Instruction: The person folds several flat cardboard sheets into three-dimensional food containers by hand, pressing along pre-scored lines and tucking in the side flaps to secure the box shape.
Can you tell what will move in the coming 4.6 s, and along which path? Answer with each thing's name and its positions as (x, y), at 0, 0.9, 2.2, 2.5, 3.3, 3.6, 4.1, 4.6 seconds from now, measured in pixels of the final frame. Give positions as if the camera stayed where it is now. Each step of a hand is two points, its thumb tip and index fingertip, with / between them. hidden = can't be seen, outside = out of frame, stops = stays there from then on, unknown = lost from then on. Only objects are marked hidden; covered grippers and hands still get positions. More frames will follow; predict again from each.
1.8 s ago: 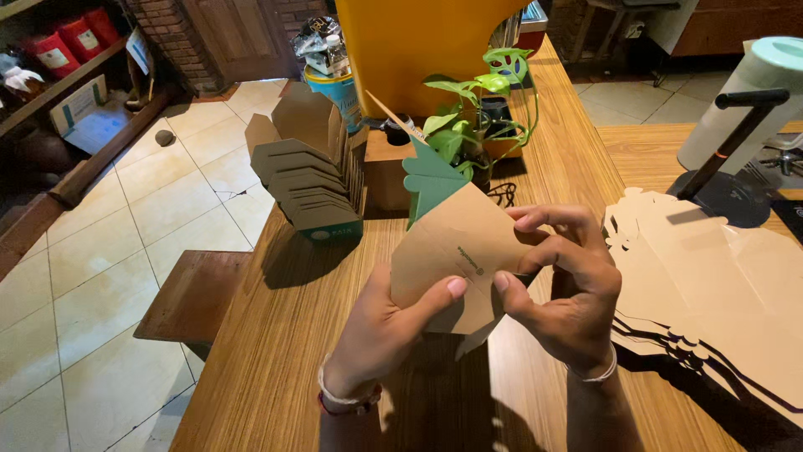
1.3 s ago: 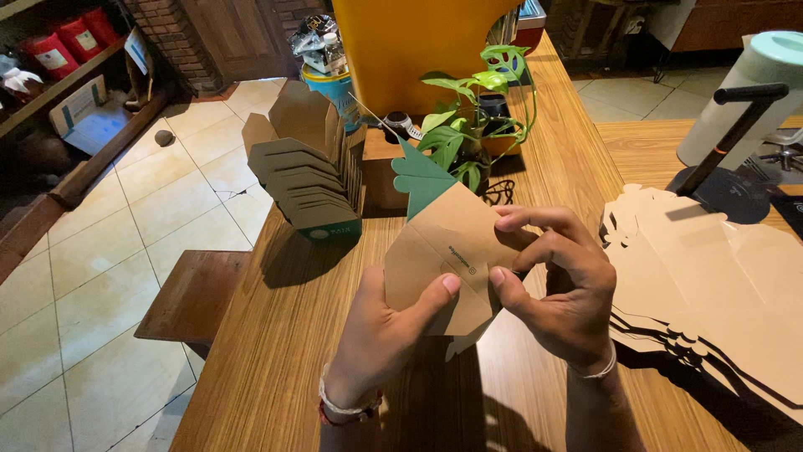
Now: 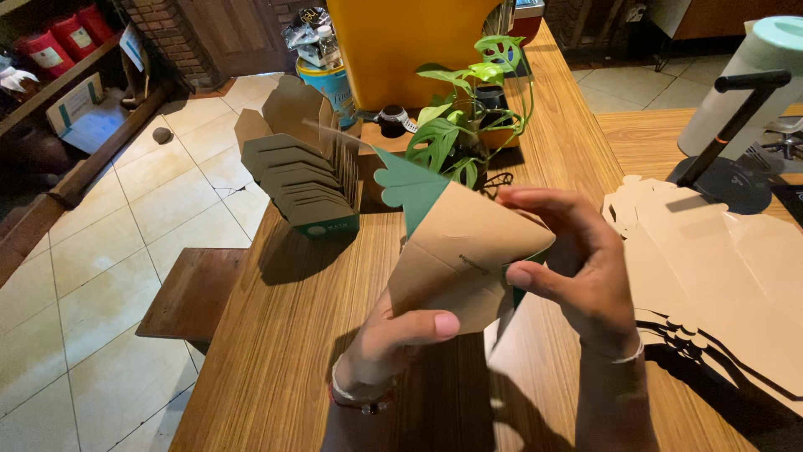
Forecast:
brown and green cardboard food box: (467, 247) (459, 237) (443, 245) (436, 253) (440, 261) (429, 255) (465, 333) (467, 294)
left hand: (455, 318)/(483, 241) (445, 294)/(455, 276) (449, 262)/(465, 243) (440, 260)/(457, 241) (425, 243)/(447, 245) (419, 240)/(421, 223) (465, 305)/(456, 317) (476, 272)/(445, 249)
right hand: (505, 268)/(517, 203) (512, 267)/(500, 202) (505, 277)/(482, 205) (495, 267)/(470, 214) (490, 268)/(467, 222) (481, 275)/(471, 210) (469, 293)/(459, 253) (483, 263)/(467, 249)

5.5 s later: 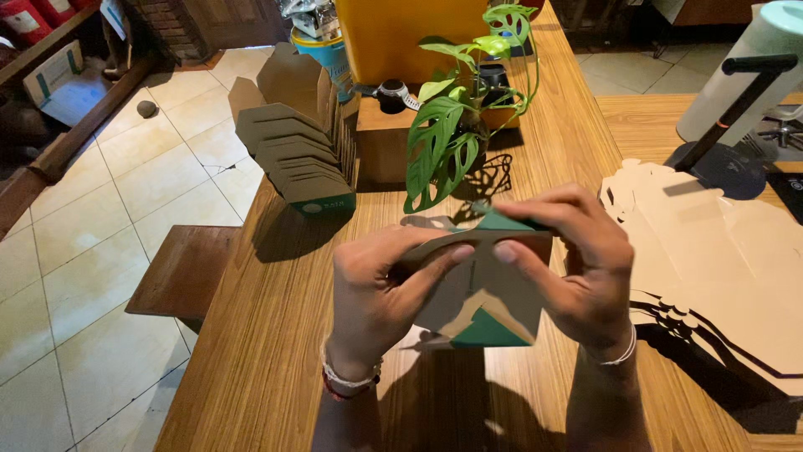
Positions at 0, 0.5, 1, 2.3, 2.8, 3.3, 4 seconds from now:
brown and green cardboard food box: (479, 284) (472, 295) (465, 298) (476, 313) (480, 314) (486, 303) (516, 188)
left hand: (465, 254)/(462, 242) (462, 247)/(444, 224) (444, 234)/(441, 231) (446, 293)/(459, 282) (457, 293)/(477, 269) (456, 304)/(469, 256) (492, 447)/(550, 269)
right hand: (500, 246)/(506, 205) (497, 249)/(505, 197) (517, 257)/(503, 247) (549, 278)/(517, 271) (556, 286)/(524, 273) (524, 256)/(517, 239) (593, 242)/(566, 197)

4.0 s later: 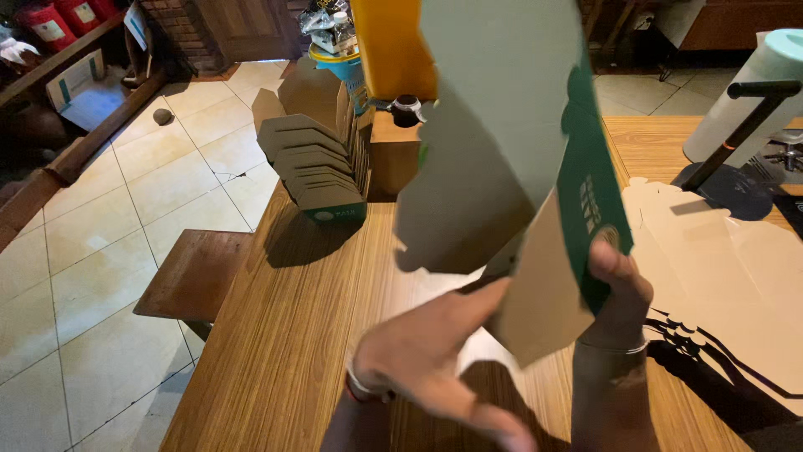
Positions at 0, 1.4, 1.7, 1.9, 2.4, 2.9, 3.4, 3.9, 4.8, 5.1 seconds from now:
brown and green cardboard food box: (527, 201) (485, 311) (484, 286) (485, 309) (485, 315) (482, 321) (477, 258) (464, 233) (464, 244) (461, 239)
left hand: (505, 444)/(561, 277) (485, 298)/(478, 281) (485, 263)/(453, 237) (479, 271)/(464, 249) (483, 277)/(469, 268) (488, 295)/(465, 270) (390, 267)/(464, 272) (460, 275)/(469, 232) (463, 295)/(455, 326) (466, 293)/(475, 292)
right hand: (601, 254)/(576, 210) (492, 283)/(484, 258) (503, 266)/(490, 252) (527, 253)/(523, 239) (506, 266)/(506, 245) (512, 281)/(506, 261) (621, 345)/(558, 299) (516, 277)/(532, 275) (530, 282)/(533, 273) (529, 269)/(545, 264)

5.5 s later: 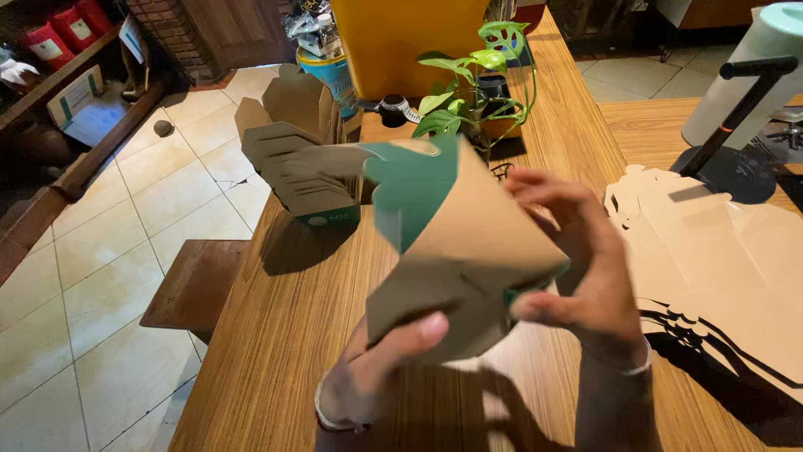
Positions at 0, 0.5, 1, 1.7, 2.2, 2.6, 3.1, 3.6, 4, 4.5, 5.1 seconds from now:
brown and green cardboard food box: (458, 251) (460, 247) (454, 266) (442, 243) (468, 313) (474, 313) (469, 317) (468, 304) (467, 313) (464, 300) (467, 288)
left hand: (437, 319)/(459, 291) (426, 394)/(474, 281) (425, 342)/(444, 327) (434, 258)/(429, 228) (464, 290)/(443, 313) (473, 280)/(458, 256) (453, 263)/(447, 252) (453, 268)/(448, 259) (457, 267)/(442, 250) (431, 238)/(432, 234) (444, 243)/(384, 231)
right hand: (519, 307)/(523, 202) (525, 314)/(519, 189) (541, 320)/(491, 195) (479, 302)/(481, 187) (471, 278)/(463, 238) (483, 268)/(470, 247) (483, 269)/(472, 258) (500, 255)/(508, 213) (489, 265)/(487, 268) (492, 258)/(514, 231) (489, 269)/(533, 247)

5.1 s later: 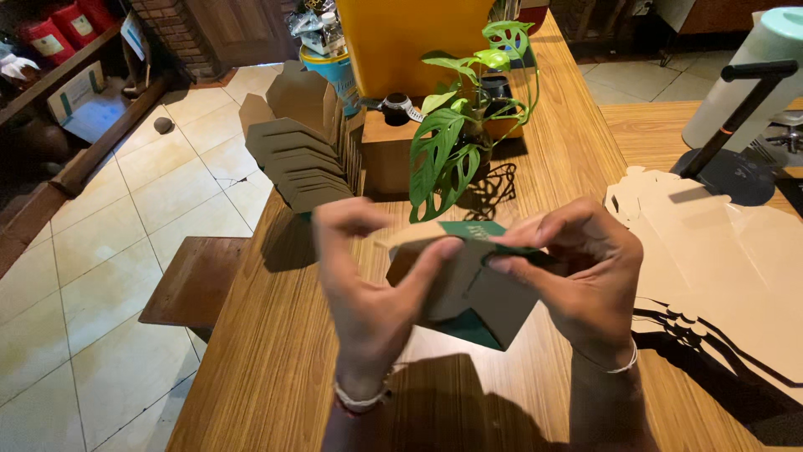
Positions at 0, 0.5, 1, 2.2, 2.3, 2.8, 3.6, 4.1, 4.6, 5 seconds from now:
brown and green cardboard food box: (470, 282) (471, 295) (483, 328) (492, 301) (493, 303) (491, 303) (493, 302) (491, 300) (493, 299) (489, 291)
left hand: (448, 236)/(390, 224) (461, 298)/(476, 287) (455, 323)/(476, 297) (478, 319)/(500, 275) (479, 319)/(492, 303) (470, 318)/(474, 314) (478, 315)/(459, 334) (476, 314)/(443, 333) (474, 315)/(468, 321) (475, 302)/(480, 289)
right hand: (492, 264)/(537, 243) (499, 266)/(518, 254) (541, 294)/(525, 280) (552, 260)/(541, 238) (556, 262)/(553, 247) (553, 265)/(549, 252) (531, 276)/(539, 260) (528, 268)/(534, 260) (527, 265)/(534, 260) (527, 258)/(535, 252)

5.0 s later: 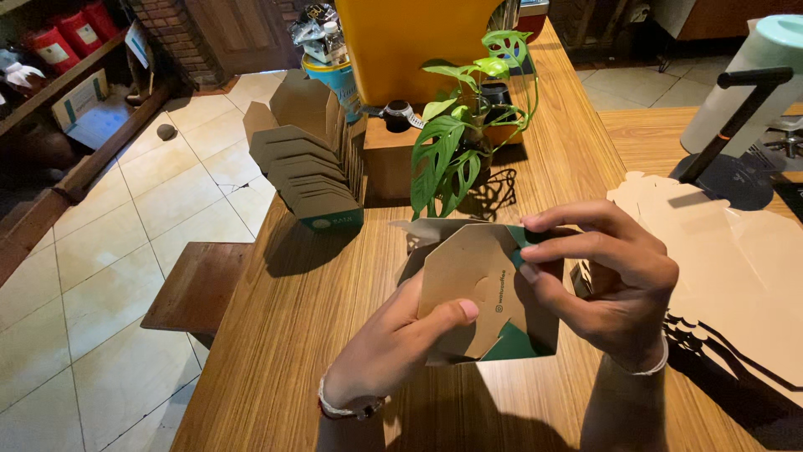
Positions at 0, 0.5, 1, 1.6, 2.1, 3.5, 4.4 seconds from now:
brown and green cardboard food box: (487, 291) (485, 285) (485, 286) (486, 296) (469, 268) (472, 206) (534, 213)
left hand: (472, 302)/(478, 290) (472, 299)/(485, 260) (480, 308)/(485, 248) (479, 367)/(503, 269) (465, 321)/(477, 276) (411, 269)/(424, 255) (449, 323)/(334, 162)
right hand: (523, 258)/(530, 253) (520, 256)/(525, 245) (534, 263)/(535, 214) (542, 279)/(562, 252) (553, 292)/(560, 244) (487, 300)/(574, 152) (590, 237)/(552, 229)

